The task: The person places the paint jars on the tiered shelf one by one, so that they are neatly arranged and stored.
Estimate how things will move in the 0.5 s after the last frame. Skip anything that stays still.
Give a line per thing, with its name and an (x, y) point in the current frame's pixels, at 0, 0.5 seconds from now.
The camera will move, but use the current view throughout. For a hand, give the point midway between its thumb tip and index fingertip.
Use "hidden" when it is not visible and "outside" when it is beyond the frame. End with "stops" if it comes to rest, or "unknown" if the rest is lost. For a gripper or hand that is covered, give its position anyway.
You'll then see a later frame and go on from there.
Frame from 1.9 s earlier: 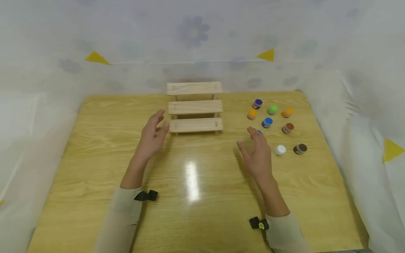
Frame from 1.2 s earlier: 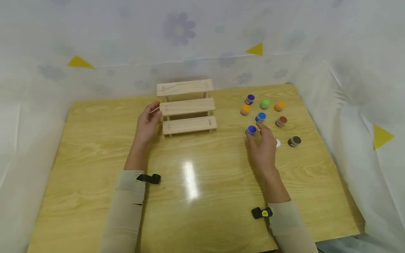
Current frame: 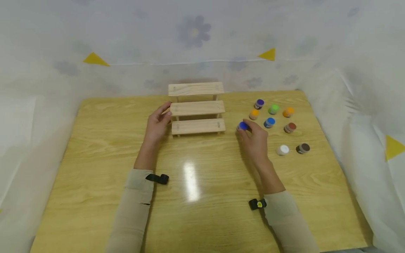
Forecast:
royal blue paint jar: (242, 128) (222, 118)
right hand: (243, 125) (223, 114)

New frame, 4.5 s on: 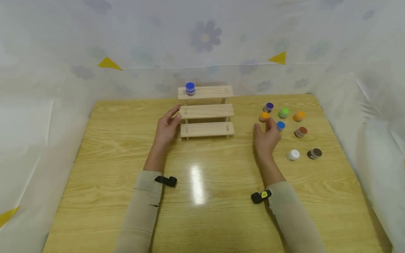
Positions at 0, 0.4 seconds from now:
right hand: (261, 121) (266, 114)

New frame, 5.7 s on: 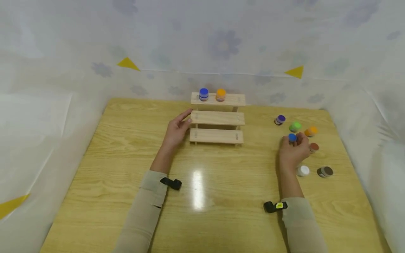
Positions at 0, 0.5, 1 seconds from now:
light blue paint jar: (292, 139) (281, 134) (266, 119)
right hand: (293, 133) (282, 130) (266, 114)

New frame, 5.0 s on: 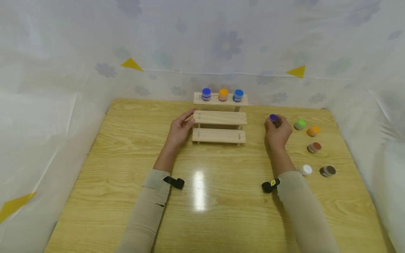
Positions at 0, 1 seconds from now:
dark purple paint jar: (273, 119) (244, 114)
right hand: (272, 116) (245, 111)

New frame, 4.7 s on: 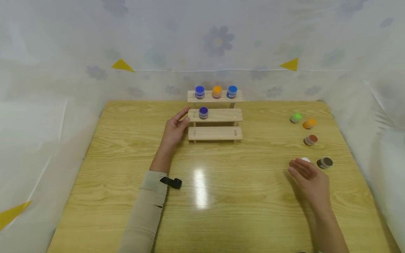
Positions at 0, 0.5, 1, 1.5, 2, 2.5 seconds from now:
white paint jar: (304, 161) (304, 161) (301, 160) (276, 139) (260, 126) (239, 116)
right hand: (294, 165) (312, 167) (302, 156) (276, 137) (260, 123) (239, 113)

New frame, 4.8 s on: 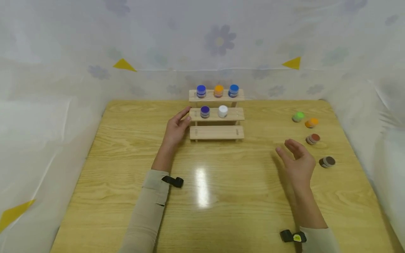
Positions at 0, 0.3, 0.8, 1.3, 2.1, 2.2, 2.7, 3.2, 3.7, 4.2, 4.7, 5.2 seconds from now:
dark brown paint jar: (327, 162) (327, 162) (327, 162) (327, 162) (310, 147) (302, 142) (271, 120) (242, 112) (234, 111) stops
right hand: (285, 144) (302, 150) (322, 164) (336, 164) (313, 146) (308, 141) (274, 119) (245, 110) (236, 108) (245, 113) (280, 126) (313, 138)

